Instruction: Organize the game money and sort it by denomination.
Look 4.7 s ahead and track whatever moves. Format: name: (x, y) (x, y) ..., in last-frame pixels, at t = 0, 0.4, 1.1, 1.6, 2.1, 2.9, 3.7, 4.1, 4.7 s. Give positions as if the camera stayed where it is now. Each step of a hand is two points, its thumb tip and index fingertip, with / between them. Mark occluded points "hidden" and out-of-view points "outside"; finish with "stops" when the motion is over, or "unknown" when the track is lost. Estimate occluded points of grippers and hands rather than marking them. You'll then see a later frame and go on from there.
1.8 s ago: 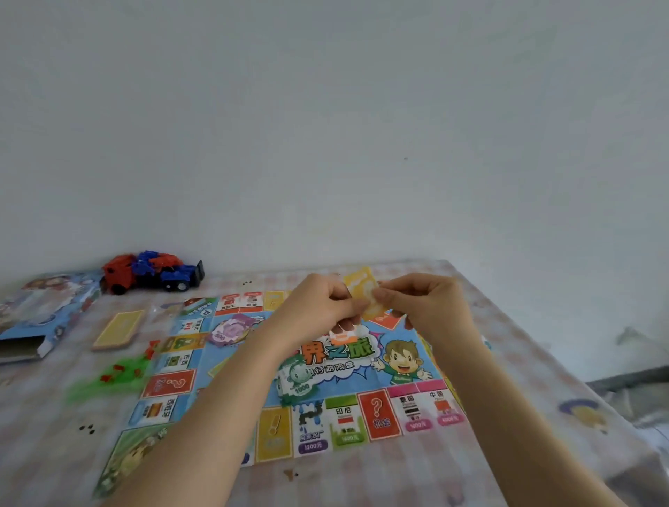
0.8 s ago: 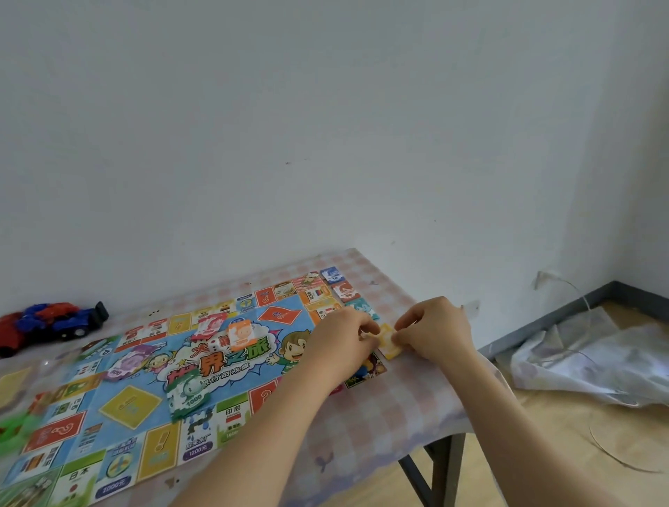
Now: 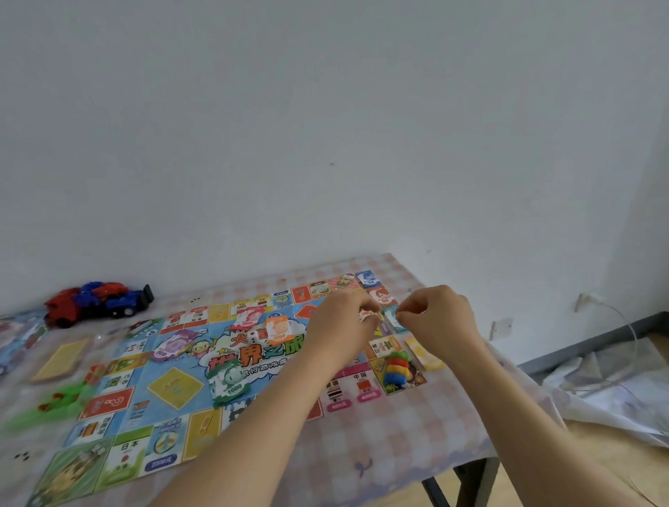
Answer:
purple game money stack: (172, 345) (172, 345) (172, 345) (172, 345) (187, 336) (182, 353) (220, 327) stops
left hand: (379, 310)/(384, 305) (286, 295)/(293, 290) (177, 296)/(185, 289) (227, 294)/(233, 287) (200, 340)/(179, 319) (207, 340)/(185, 333) (230, 330)/(225, 317) (223, 335)/(223, 328) (228, 324)/(221, 328)
right hand: (405, 314)/(397, 318) (325, 298)/(316, 305) (244, 289)/(233, 297) (256, 302)/(244, 303) (259, 308)/(248, 310) (252, 308)/(242, 310) (230, 317)/(220, 310) (228, 310)/(219, 311) (228, 309)/(216, 311)

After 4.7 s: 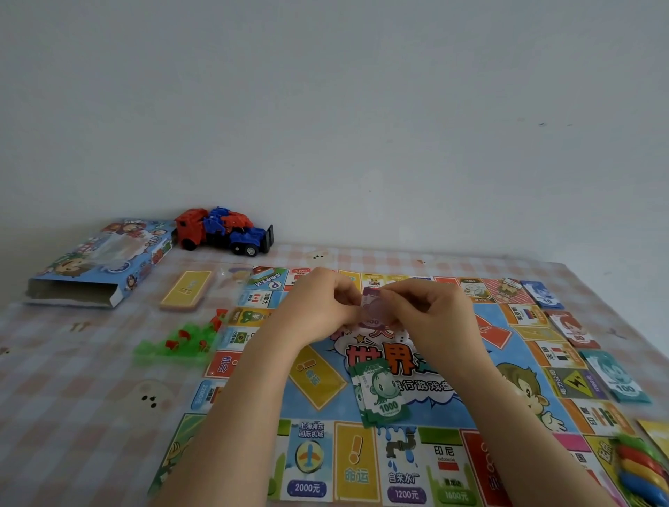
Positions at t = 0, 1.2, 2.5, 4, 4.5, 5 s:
purple game money stack: (375, 309) (559, 257) (590, 294) (579, 293) stops
orange game money stack: (428, 335) (428, 335) (428, 335) (428, 335) (429, 332) (446, 303)
left hand: (379, 310)/(366, 310) (506, 249)/(499, 241) (553, 298)/(571, 288) (367, 282)/(371, 266) (381, 281)/(386, 267) (387, 278)/(393, 267)
right hand: (386, 293)/(377, 293) (547, 258)/(558, 256) (599, 290)/(586, 287) (442, 292)/(420, 276) (439, 332)/(403, 282) (444, 297)/(432, 286)

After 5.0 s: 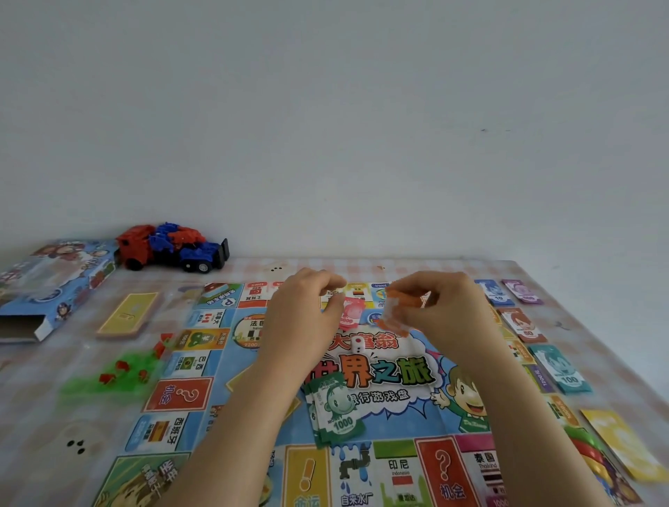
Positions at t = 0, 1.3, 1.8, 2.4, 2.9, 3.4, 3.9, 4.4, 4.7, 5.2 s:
orange game money stack: (399, 310) (384, 319) (383, 320) (383, 320) (383, 321) (380, 292) (466, 274) (575, 303) (563, 321) (555, 324)
left hand: (341, 289)/(347, 276) (376, 308)/(382, 301) (376, 310)/(377, 307) (378, 309)/(378, 309) (378, 313)/(377, 313) (371, 291)/(371, 294) (456, 275)/(454, 280) (545, 286)/(543, 280) (536, 308)/(536, 296) (529, 314)/(540, 306)
right hand: (397, 304)/(385, 294) (386, 294)/(383, 303) (383, 291)/(382, 309) (384, 285)/(381, 310) (389, 283)/(385, 315) (401, 270)/(394, 290) (479, 273)/(485, 275) (591, 304)/(598, 304) (580, 322)/(583, 321) (571, 330)/(567, 327)

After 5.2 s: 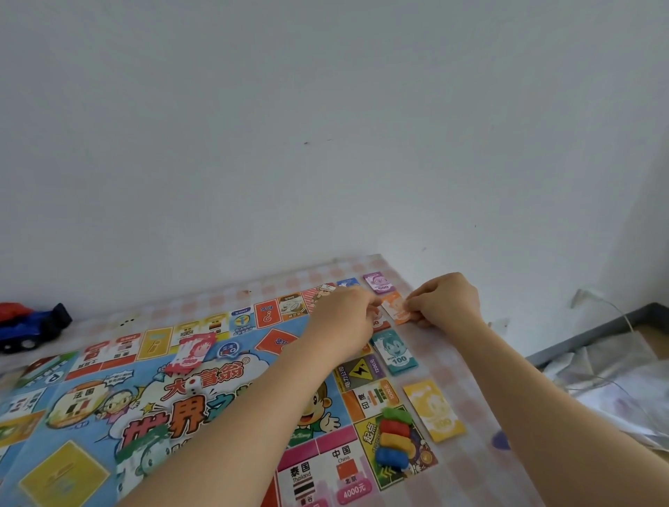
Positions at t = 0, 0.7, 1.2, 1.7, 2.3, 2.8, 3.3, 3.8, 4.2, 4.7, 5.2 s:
green game money stack: (143, 460) (143, 460) (143, 460) (143, 460) (143, 460) (134, 474) (135, 471) (138, 459) (150, 444) (150, 450) (161, 443)
left hand: (370, 305)/(384, 294) (375, 308)/(389, 297) (372, 311)/(392, 284) (272, 275)/(287, 264) (130, 312)/(147, 293) (123, 383)/(129, 387) (131, 398)/(135, 401) (108, 445)/(131, 425) (156, 449)/(159, 451) (161, 430)/(136, 469) (160, 426)/(165, 444)
right hand: (414, 309)/(408, 308) (415, 309)/(404, 307) (412, 290)/(404, 289) (363, 272)/(349, 274) (218, 314)/(203, 318) (143, 473)/(135, 430) (150, 468)/(142, 421) (164, 448)/(160, 438) (155, 388)/(170, 409) (152, 385)/(166, 410) (163, 382)/(174, 411)

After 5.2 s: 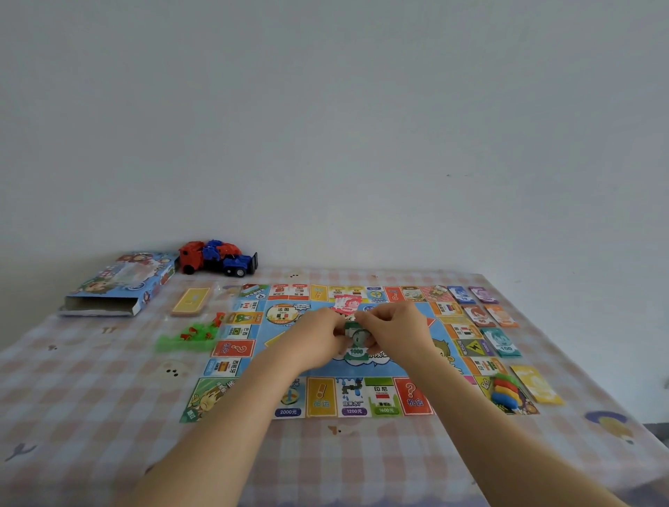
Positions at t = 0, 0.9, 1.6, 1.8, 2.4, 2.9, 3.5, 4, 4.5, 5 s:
green game money stack: (358, 341) (426, 298) (531, 339) (526, 342) stops
left hand: (349, 335)/(349, 346) (422, 301)/(422, 314) (505, 330)/(510, 317) (506, 331)/(510, 319) (510, 337)/(518, 337) (473, 298)/(480, 282) (361, 271)/(371, 258) (333, 295)/(334, 274) (334, 301)/(328, 286) (330, 296)/(332, 285)
right hand: (357, 308)/(359, 328) (435, 297)/(439, 299) (540, 339)/(546, 339) (535, 342)/(540, 340) (539, 338)/(535, 332) (522, 305)/(509, 301) (404, 278)/(392, 277) (362, 297)/(352, 291) (342, 311)/(355, 296) (337, 312)/(347, 294)

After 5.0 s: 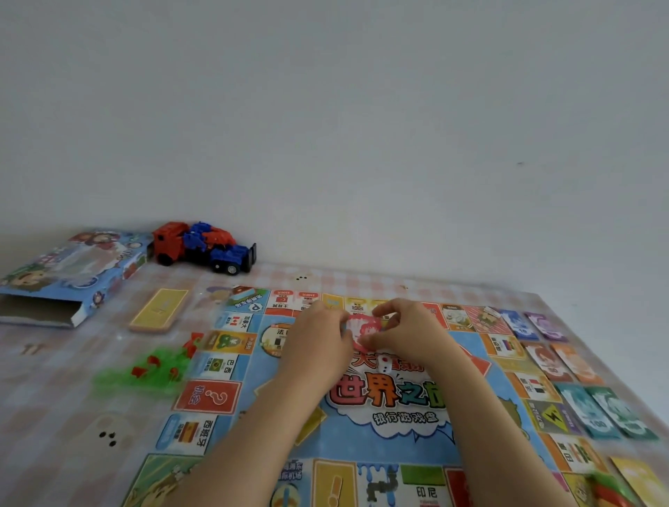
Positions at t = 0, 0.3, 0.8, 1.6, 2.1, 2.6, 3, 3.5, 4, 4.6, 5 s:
pink game money stack: (363, 330) (361, 331) (364, 320) (364, 313) (344, 319) (339, 316) (343, 316) (344, 317) (339, 313) (356, 316) (354, 315)
pink game money bill: hidden hidden hidden (365, 336) (368, 323) (371, 329) (372, 330) (375, 329) (369, 305) hidden hidden
left hand: (349, 318)/(352, 300) (343, 317)/(342, 289) (346, 308)/(351, 304) (353, 301)/(351, 315) (338, 309)/(329, 327) (336, 307)/(329, 321) (339, 308)/(332, 321) (338, 307)/(333, 321) (334, 305)/(329, 319) (350, 310)/(348, 319) (342, 305)/(335, 331)
right hand: (357, 340)/(371, 313) (353, 344)/(366, 316) (359, 329)/(363, 292) (377, 282)/(369, 295) (358, 324)/(371, 304) (360, 330)/(370, 305) (360, 330)/(375, 317) (360, 330)/(374, 321) (365, 307)/(374, 285) (358, 322)/(368, 308) (359, 306)/(354, 304)

